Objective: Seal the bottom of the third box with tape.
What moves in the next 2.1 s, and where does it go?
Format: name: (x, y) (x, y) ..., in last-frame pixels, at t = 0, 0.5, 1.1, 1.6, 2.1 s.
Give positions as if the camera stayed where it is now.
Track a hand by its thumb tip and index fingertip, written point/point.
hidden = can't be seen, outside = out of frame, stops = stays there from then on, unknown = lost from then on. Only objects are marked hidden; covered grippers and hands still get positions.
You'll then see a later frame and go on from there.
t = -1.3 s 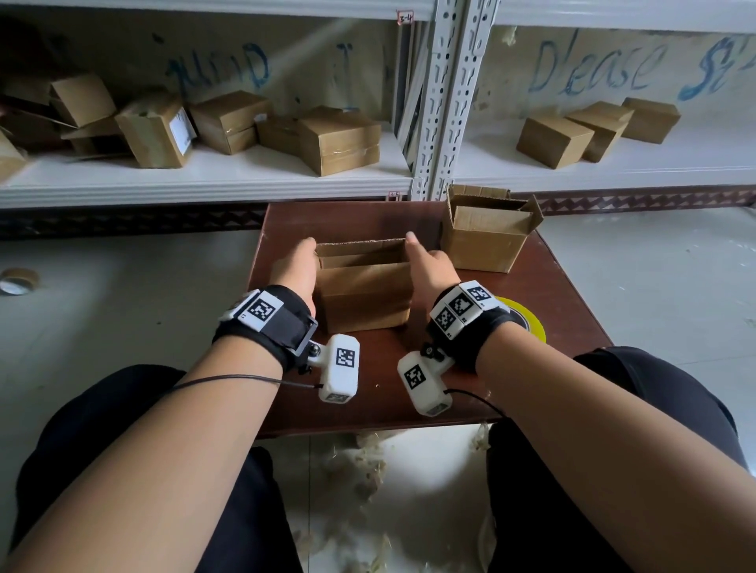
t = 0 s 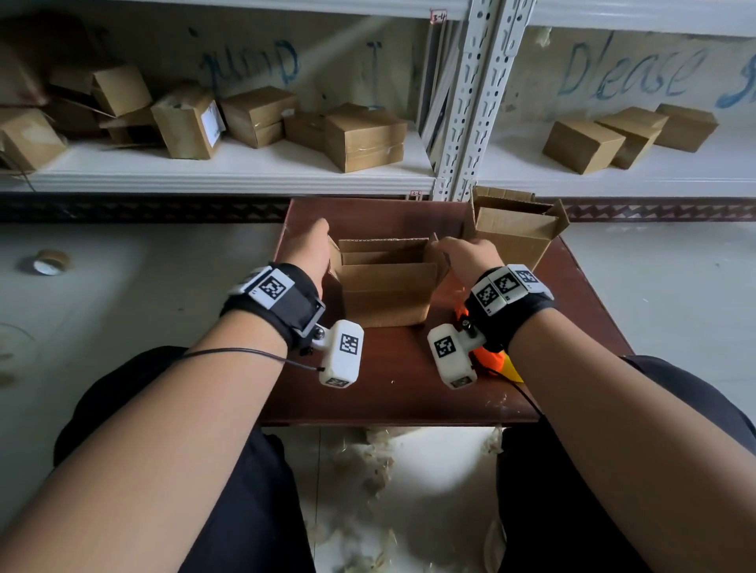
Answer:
open brown cardboard box: (385, 282) (412, 248) (506, 236) (520, 259) (520, 259)
left hand: (323, 213)/(334, 234) (370, 204)/(370, 214) (472, 193)/(473, 203) (505, 218)/(493, 225) (499, 221)/(481, 224)
right hand: (431, 239)/(449, 244) (440, 221)/(442, 231) (539, 199)/(541, 211) (544, 232)/(549, 243) (551, 225)/(550, 230)

